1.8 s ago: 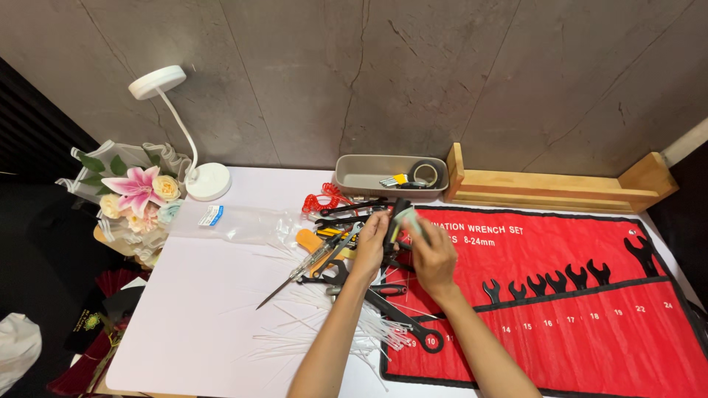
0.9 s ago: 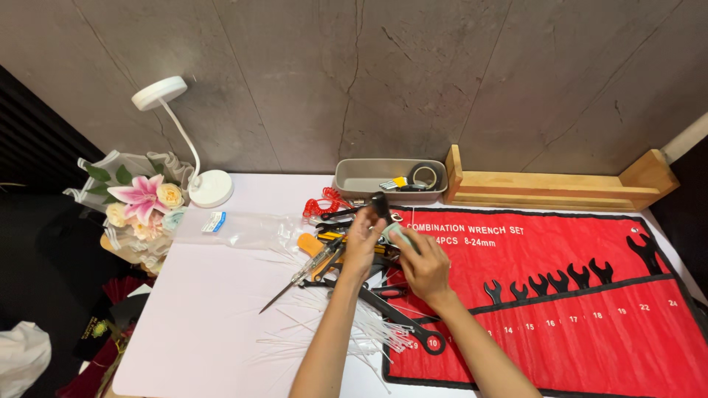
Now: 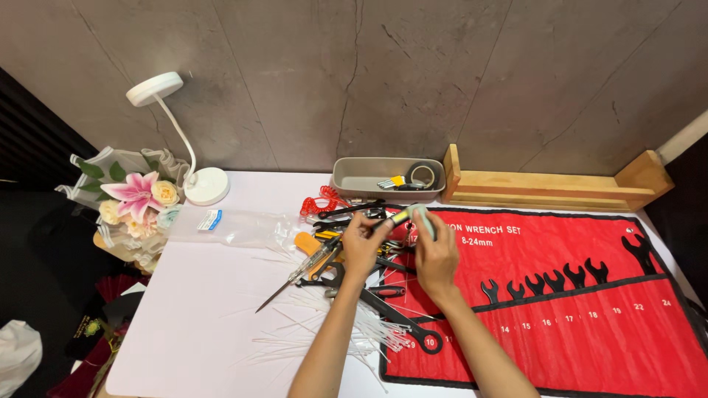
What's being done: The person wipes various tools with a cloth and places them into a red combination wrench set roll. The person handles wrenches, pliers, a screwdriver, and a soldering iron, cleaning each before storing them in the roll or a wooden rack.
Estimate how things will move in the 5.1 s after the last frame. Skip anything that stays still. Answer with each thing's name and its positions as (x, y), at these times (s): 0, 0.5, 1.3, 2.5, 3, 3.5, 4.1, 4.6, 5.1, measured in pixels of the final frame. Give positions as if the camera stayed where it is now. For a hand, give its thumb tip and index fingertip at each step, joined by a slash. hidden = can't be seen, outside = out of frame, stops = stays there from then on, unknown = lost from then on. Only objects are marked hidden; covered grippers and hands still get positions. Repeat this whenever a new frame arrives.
black cylindrical tool with yellow label: (394, 220) (399, 201) (389, 211) (491, 149) (479, 153) (505, 157) (515, 163) (513, 168) (504, 168)
light green cloth: (421, 219) (396, 230) (418, 250) (446, 264) stops
left hand: (388, 222)/(377, 226) (382, 218)/(388, 211) (388, 225)/(376, 206) (495, 154)/(497, 124) (487, 158)/(480, 141) (511, 157)/(502, 141) (518, 169)/(509, 154) (475, 172)/(473, 154) (370, 232)/(369, 214)
right hand: (422, 236)/(416, 211) (406, 246)/(393, 228) (420, 228)/(424, 208) (498, 151)/(492, 137) (481, 163)/(478, 158) (510, 161)/(508, 151) (516, 172)/(516, 156) (506, 162)/(518, 143) (402, 229)/(402, 224)

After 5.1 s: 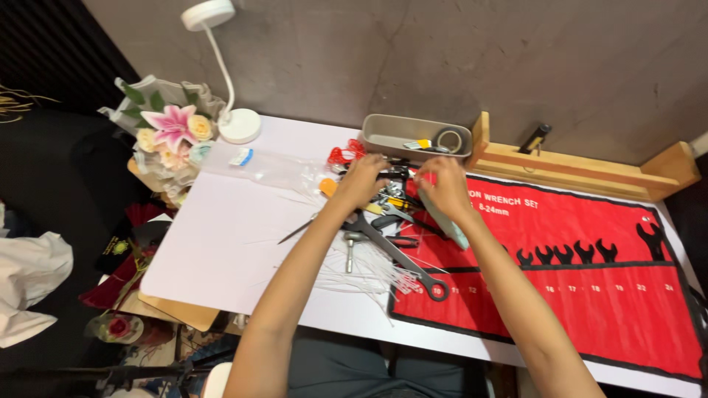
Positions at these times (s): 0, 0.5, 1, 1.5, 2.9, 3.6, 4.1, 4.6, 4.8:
light green cloth: (446, 224) (446, 224) (446, 224) (458, 217) (413, 166) (410, 170) (422, 166) (402, 174) (404, 173)
stubby yellow and black screwdriver: (397, 202) (397, 202) (394, 202) (388, 157) (390, 164) (396, 171) (409, 186) (395, 164) (391, 164)
left hand: (387, 183)/(388, 165) (388, 196)/(388, 193) (392, 203)/(391, 199) (388, 165)/(388, 151) (393, 170)/(387, 162) (390, 168)/(395, 167) (404, 184)/(410, 186) (387, 168)/(394, 158) (389, 168)/(393, 159)
right hand: (419, 182)/(420, 177) (403, 205)/(406, 196) (409, 204)/(406, 196) (407, 192)/(420, 167) (413, 182)/(409, 160) (413, 185)/(405, 165) (424, 181)/(421, 159) (410, 189)/(400, 169) (410, 187)/(400, 169)

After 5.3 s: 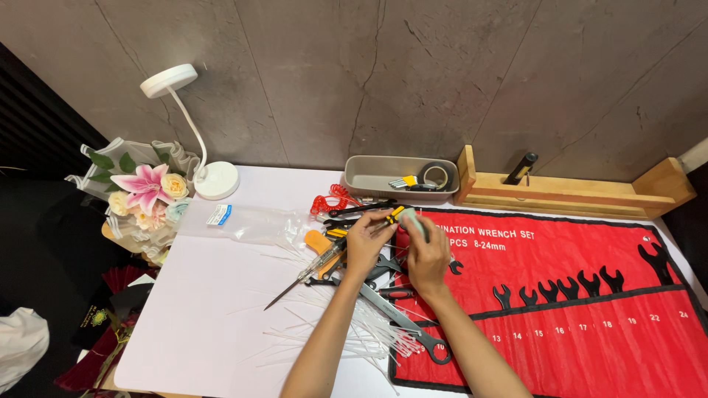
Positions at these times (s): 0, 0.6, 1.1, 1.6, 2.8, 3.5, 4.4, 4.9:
light green cloth: (412, 221) (410, 223) (407, 245) (406, 244) (406, 244) (397, 245) (430, 224) (433, 219)
stubby yellow and black screwdriver: (394, 216) (392, 215) (407, 222) (413, 222) hidden hidden hidden hidden
clear circuit tester with red coiled cord: (323, 260) (323, 260) (323, 260) (323, 260) hidden (335, 248) (361, 197) (365, 182)
left hand: (394, 229)/(389, 216) (390, 226)/(384, 217) (399, 232)/(396, 216) (390, 223)/(391, 216) (373, 182)/(370, 176) (340, 259)/(328, 236) (364, 206)/(352, 197) (370, 194)/(367, 179)
right hand: (414, 236)/(408, 216) (412, 239)/(405, 218) (416, 232)/(423, 213) (423, 230)/(428, 215) (415, 192)/(414, 184) (403, 256)/(406, 236) (432, 229)/(436, 210) (434, 218)/(442, 193)

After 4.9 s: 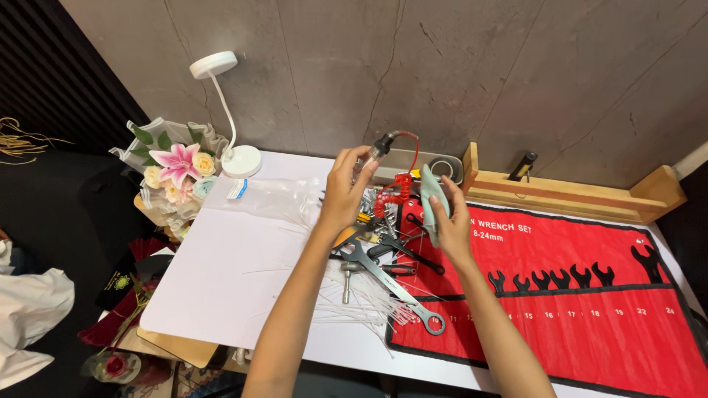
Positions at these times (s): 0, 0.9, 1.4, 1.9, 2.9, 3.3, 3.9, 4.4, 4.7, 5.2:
light green cloth: (431, 201) (408, 173) (407, 185) (402, 220) (423, 215) (399, 195) (427, 222) (462, 248) stops
clear circuit tester with red coiled cord: (372, 156) (395, 192) (397, 201) (392, 191) (375, 193) (390, 218) (392, 213) (384, 189) (377, 183) (355, 162)
left hand: (375, 163)/(373, 152) (390, 195)/(401, 187) (395, 207)/(400, 188) (393, 203)/(394, 188) (370, 190)/(374, 184) (383, 211)/(396, 207) (384, 208)/(401, 206) (379, 198)/(391, 185) (374, 191)/(380, 177) (355, 181)/(357, 169)
right hand: (432, 199)/(441, 179) (422, 195)/(421, 165) (419, 205)/(413, 177) (411, 239)/(401, 217) (431, 231)/(427, 214) (415, 215)/(404, 193) (432, 227)/(436, 208) (399, 210)/(393, 205) (404, 211)/(397, 205) (432, 224)/(426, 231)

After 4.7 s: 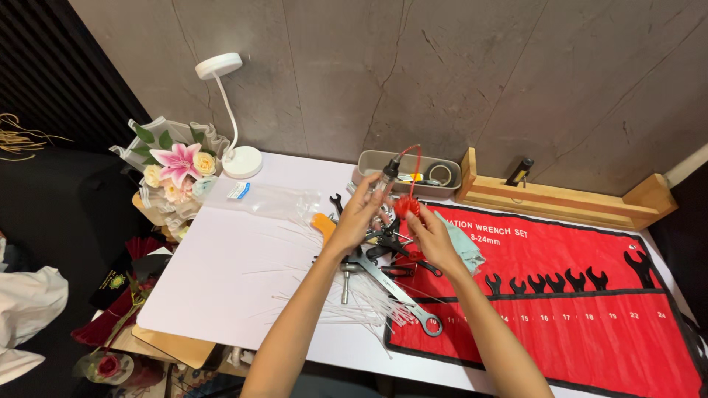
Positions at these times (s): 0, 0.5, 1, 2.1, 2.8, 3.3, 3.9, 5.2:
clear circuit tester with red coiled cord: (383, 185) (361, 164) (396, 192) (389, 199) (391, 199) (399, 209) (408, 221) (374, 191)
left hand: (379, 193)/(385, 180) (360, 183)/(361, 172) (387, 206)/(394, 186) (399, 217)/(391, 203) (397, 213)/(392, 204) (407, 223)/(400, 217) (410, 233)/(406, 227) (403, 203)/(387, 203)
right hand: (408, 214)/(400, 208) (434, 227)/(429, 234) (437, 216)/(430, 201) (417, 216)/(407, 210) (416, 214)/(406, 225) (420, 212)/(428, 222) (423, 219)/(424, 199) (404, 230)/(398, 217)

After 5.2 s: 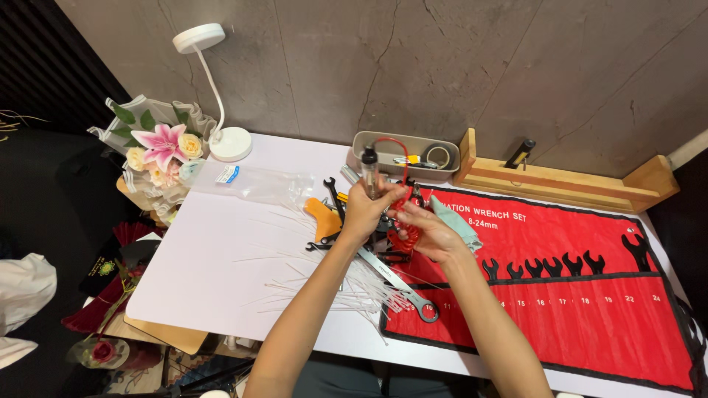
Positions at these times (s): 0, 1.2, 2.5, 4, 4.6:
clear circuit tester with red coiled cord: (371, 175) (350, 171) (387, 181) stops
left hand: (401, 188)/(384, 187) (386, 178)/(374, 179) (401, 200)/(391, 190) (412, 209)/(399, 193) (412, 203)/(397, 192)
right hand: (401, 216)/(395, 202) (409, 214)/(402, 204) (406, 229)/(406, 219) (421, 211)/(419, 207) (424, 204)/(420, 200)

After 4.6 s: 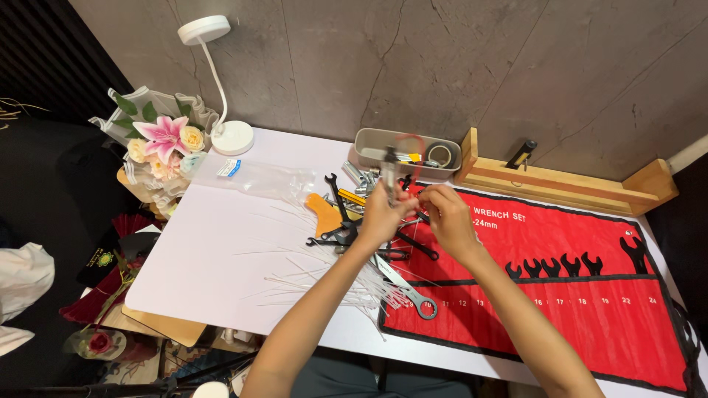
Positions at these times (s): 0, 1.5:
left hand: (413, 200)/(398, 189) (379, 181)/(382, 168)
right hand: (425, 202)/(421, 198) (444, 209)/(427, 206)

